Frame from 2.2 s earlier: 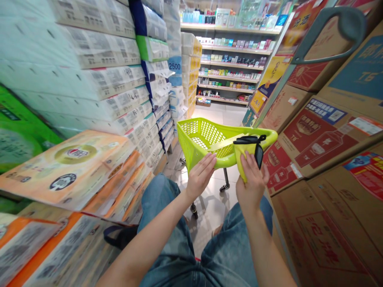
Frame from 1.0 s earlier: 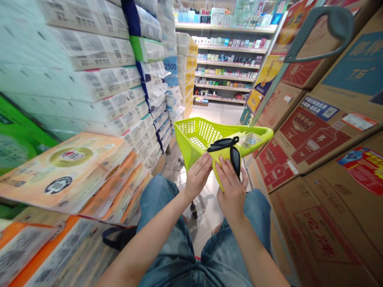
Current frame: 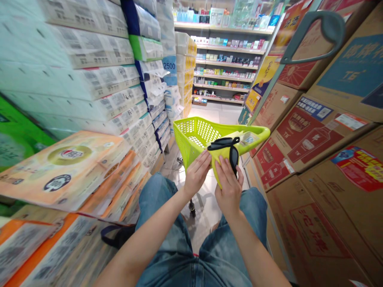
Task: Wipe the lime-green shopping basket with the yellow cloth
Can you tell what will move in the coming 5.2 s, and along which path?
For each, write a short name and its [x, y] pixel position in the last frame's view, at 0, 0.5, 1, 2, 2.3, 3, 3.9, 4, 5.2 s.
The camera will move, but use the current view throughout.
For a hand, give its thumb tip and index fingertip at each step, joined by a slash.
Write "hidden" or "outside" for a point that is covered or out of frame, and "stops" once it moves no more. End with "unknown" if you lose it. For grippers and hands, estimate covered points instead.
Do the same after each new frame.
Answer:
yellow cloth with black trim: [224, 157] [222, 156] [223, 156] [247, 149] [220, 154] [230, 149] [220, 154] [225, 153] [237, 151]
right hand: [225, 178]/[217, 160] [225, 178]/[216, 159] [226, 177]/[216, 158] [243, 168]/[240, 151] [225, 174]/[215, 157] [234, 170]/[224, 154] [221, 176]/[212, 159] [228, 174]/[220, 157] [232, 174]/[226, 153]

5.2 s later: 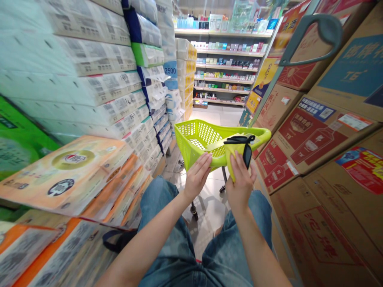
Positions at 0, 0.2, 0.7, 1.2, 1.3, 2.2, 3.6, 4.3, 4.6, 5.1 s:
yellow cloth with black trim: [238, 153] [222, 158] [224, 157] [228, 156] [243, 152] [241, 152] [227, 156] [230, 155] [240, 154] [246, 151]
right hand: [234, 177]/[227, 155] [226, 180]/[215, 162] [228, 178]/[218, 163] [232, 177]/[223, 159] [238, 174]/[232, 154] [238, 175]/[231, 155] [222, 175]/[219, 157] [233, 176]/[225, 153] [234, 177]/[233, 151] [244, 174]/[240, 150]

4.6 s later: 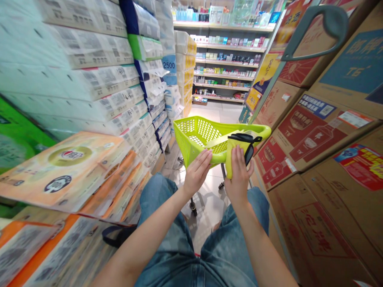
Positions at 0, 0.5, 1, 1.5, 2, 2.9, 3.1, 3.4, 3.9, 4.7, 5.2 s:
yellow cloth with black trim: [239, 151] [246, 148] [237, 151] [225, 157] [222, 158] [242, 149] [236, 154] [233, 153] [222, 156] [238, 150] [224, 156]
right hand: [233, 174]/[233, 148] [243, 171]/[240, 147] [235, 172]/[233, 152] [225, 178]/[221, 158] [220, 180]/[217, 158] [237, 171]/[237, 150] [228, 176]/[230, 153] [233, 174]/[228, 154] [224, 179]/[216, 158] [239, 172]/[231, 152] [229, 179]/[219, 157]

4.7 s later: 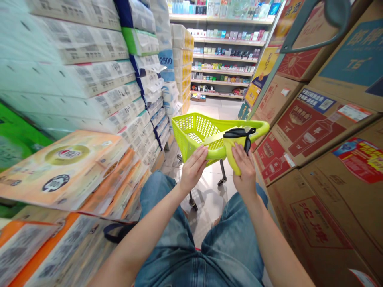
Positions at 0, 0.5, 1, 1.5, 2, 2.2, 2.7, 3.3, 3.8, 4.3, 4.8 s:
yellow cloth with black trim: [237, 146] [223, 152] [221, 153] [222, 154] [221, 153] [226, 149] [222, 150] [232, 147] [222, 151] stops
right hand: [238, 168]/[230, 148] [228, 175]/[218, 153] [223, 177]/[214, 154] [223, 177]/[215, 155] [222, 176]/[216, 153] [227, 172]/[219, 151] [224, 173]/[216, 151] [233, 168]/[225, 148] [226, 172]/[217, 152] stops

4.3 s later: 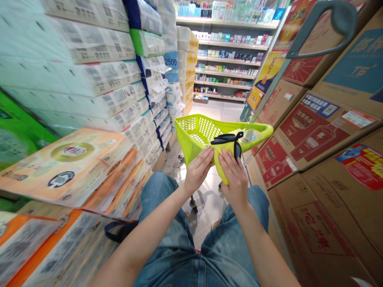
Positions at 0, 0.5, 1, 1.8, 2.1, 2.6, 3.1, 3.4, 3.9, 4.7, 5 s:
yellow cloth with black trim: [226, 153] [227, 153] [260, 137] [236, 136] [235, 139] [220, 146] [216, 142] [222, 141] [210, 144] [243, 140] [211, 145]
lime-green wheeled shopping basket: [214, 139] [216, 140] [221, 142] [217, 143] [214, 141] [207, 140] [205, 137] stops
left hand: [211, 164]/[216, 152] [211, 164]/[216, 152] [222, 165]/[230, 154] [200, 152]/[201, 138] [201, 154]/[198, 142] [207, 158]/[206, 138] [194, 159]/[198, 142] [195, 160]/[197, 143] [196, 161]/[197, 144] stops
right hand: [229, 175]/[220, 154] [231, 176]/[221, 155] [261, 151]/[255, 134] [235, 152]/[229, 134] [234, 156]/[227, 136] [224, 165]/[214, 145] [216, 162]/[207, 141] [226, 160]/[215, 141] [209, 163]/[200, 143] [238, 156]/[234, 138] [209, 164]/[199, 143]

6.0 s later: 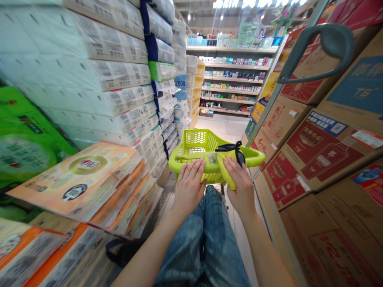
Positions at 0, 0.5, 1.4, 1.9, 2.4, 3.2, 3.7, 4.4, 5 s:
yellow cloth with black trim: [230, 162] [221, 163] [220, 163] [231, 162] [252, 160] [237, 161] [252, 159] stops
right hand: [233, 181]/[223, 161] [221, 182]/[213, 161] [221, 182]/[210, 162] [228, 182]/[221, 160] [249, 177]/[245, 157] [235, 180]/[228, 158] [250, 178]/[246, 157] [248, 178]/[242, 157] [249, 178]/[242, 157]

